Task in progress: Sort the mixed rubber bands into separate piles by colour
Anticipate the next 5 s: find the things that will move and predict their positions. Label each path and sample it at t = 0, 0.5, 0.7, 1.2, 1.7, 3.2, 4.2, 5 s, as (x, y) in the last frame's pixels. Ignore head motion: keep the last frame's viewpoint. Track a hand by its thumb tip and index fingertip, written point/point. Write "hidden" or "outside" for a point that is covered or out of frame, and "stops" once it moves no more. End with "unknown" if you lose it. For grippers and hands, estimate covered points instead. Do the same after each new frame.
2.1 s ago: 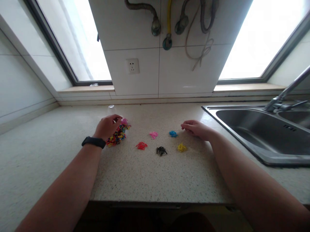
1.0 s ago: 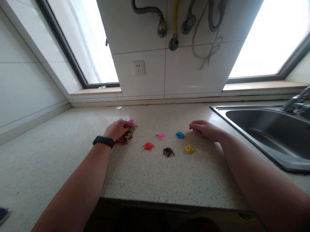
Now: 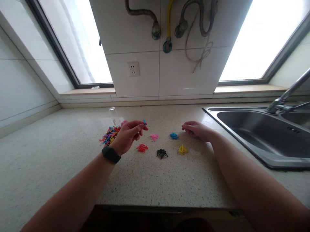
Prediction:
blue rubber band: (144, 122) (164, 135) (172, 138) (176, 136) hidden hidden hidden hidden
pink rubber band: hidden hidden hidden hidden hidden hidden (127, 123) (148, 136)
left hand: (144, 126)/(145, 125) (161, 137)/(162, 136) (169, 140)/(169, 140) (175, 136)/(174, 136) (158, 131)/(159, 131) (127, 122)/(128, 125) (126, 121)/(128, 125) (147, 138)/(143, 140)
right hand: (181, 126)/(183, 130) (181, 126)/(183, 130) (181, 126)/(183, 130) (181, 126)/(183, 130) (181, 126)/(183, 130) (181, 126)/(183, 130) (181, 126)/(182, 130) (177, 131)/(178, 135)

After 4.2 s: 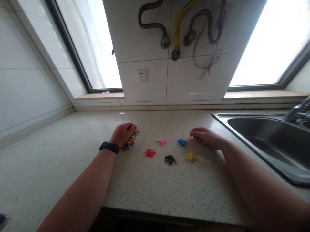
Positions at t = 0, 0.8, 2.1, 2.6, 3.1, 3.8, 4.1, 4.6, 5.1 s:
pink rubber band: (136, 128) (157, 142) hidden hidden hidden hidden hidden hidden hidden
yellow rubber band: hidden hidden hidden hidden hidden (158, 133) (183, 132) (185, 142) (190, 149)
left hand: (135, 126)/(136, 129) (156, 143)/(151, 145) (136, 127)/(135, 131) (130, 123)/(128, 128) (130, 124)/(129, 129) (133, 126)/(131, 130) (134, 127)/(133, 130) (136, 128)/(135, 130) (137, 129)/(136, 131)
right hand: (189, 132)/(190, 137) (185, 137)/(187, 141) (148, 133)/(148, 135) (132, 139)/(135, 138) (134, 139)/(137, 139) (158, 133)/(159, 135) (183, 131)/(184, 134) (186, 142)/(185, 144) (192, 148)/(192, 151)

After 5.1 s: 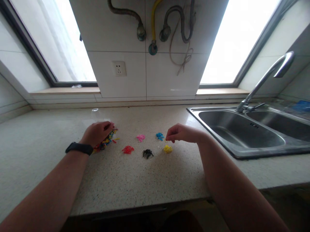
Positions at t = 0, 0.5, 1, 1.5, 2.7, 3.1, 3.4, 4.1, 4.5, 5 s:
yellow rubber band: (165, 140) (169, 146) hidden hidden hidden hidden hidden hidden hidden hidden
yellow rubber band: hidden hidden hidden (116, 128) (126, 136) (132, 131) (131, 128) (155, 146) (167, 147) hidden
left hand: (113, 126)/(113, 128) (114, 126)/(114, 129) (114, 126)/(114, 129) (115, 131)/(113, 131) (126, 137)/(125, 138) (129, 132)/(130, 134) (127, 129)/(128, 132) (151, 147)/(150, 148) (165, 146)/(163, 148) (152, 140)/(152, 140)
right hand: (167, 140)/(168, 142) (171, 147)/(171, 148) (166, 135)/(172, 139) (169, 129)/(173, 134) (170, 126)/(175, 131) (171, 126)/(174, 130) (171, 126)/(174, 130) stops

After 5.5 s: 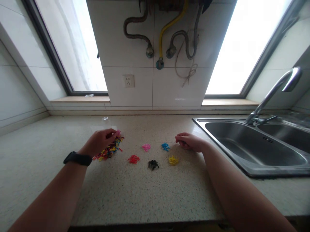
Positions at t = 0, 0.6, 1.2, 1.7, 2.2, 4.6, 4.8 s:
red rubber band: hidden hidden hidden hidden hidden (143, 148) (137, 158)
left hand: (118, 135)/(119, 135) (115, 133)/(116, 135) (115, 132)/(115, 134) (112, 129)/(114, 134) (114, 129)/(116, 135) (118, 132)/(119, 137) (119, 132)/(119, 137)
right hand: (175, 137)/(177, 142) (175, 137)/(177, 142) (166, 136)/(166, 134) (124, 143)/(125, 143) (122, 149)/(124, 147) (146, 148)/(147, 150) (141, 157)/(141, 158)

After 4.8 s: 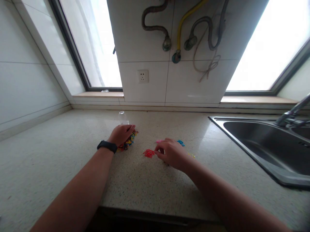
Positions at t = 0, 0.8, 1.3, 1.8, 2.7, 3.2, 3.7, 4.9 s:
blue rubber band: hidden hidden hidden hidden hidden hidden (151, 133) (176, 141)
left hand: (134, 127)/(134, 132) (133, 126)/(134, 131) (133, 126)/(133, 131) (129, 128)/(128, 130) (132, 129)/(131, 130) (136, 129)/(137, 128) (148, 132)/(149, 131) (172, 143)/(174, 142)
right hand: (157, 152)/(157, 153) (182, 128)/(183, 132) (186, 130)/(185, 133) (186, 130)/(185, 133) stops

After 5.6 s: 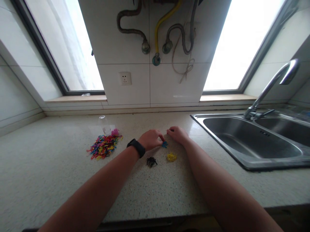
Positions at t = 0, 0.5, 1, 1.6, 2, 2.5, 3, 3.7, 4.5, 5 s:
yellow rubber band: hidden hidden hidden hidden hidden hidden hidden hidden (113, 142) (135, 134)
left hand: (164, 143)/(165, 142) (148, 139)/(148, 139) (112, 127)/(114, 132) (112, 127)/(114, 133) (112, 126)/(113, 132) (111, 127)/(113, 133) (110, 127)/(112, 133) (107, 125)/(110, 131) (108, 126)/(110, 132) (114, 128)/(113, 135)
right hand: (167, 131)/(168, 134) (167, 131)/(168, 133) (168, 131)/(168, 134) (167, 131)/(168, 134) (167, 131)/(168, 134) (167, 131)/(168, 134) (156, 129)/(155, 131) (112, 147)/(115, 144) (115, 143)/(116, 146) (134, 136)/(136, 137)

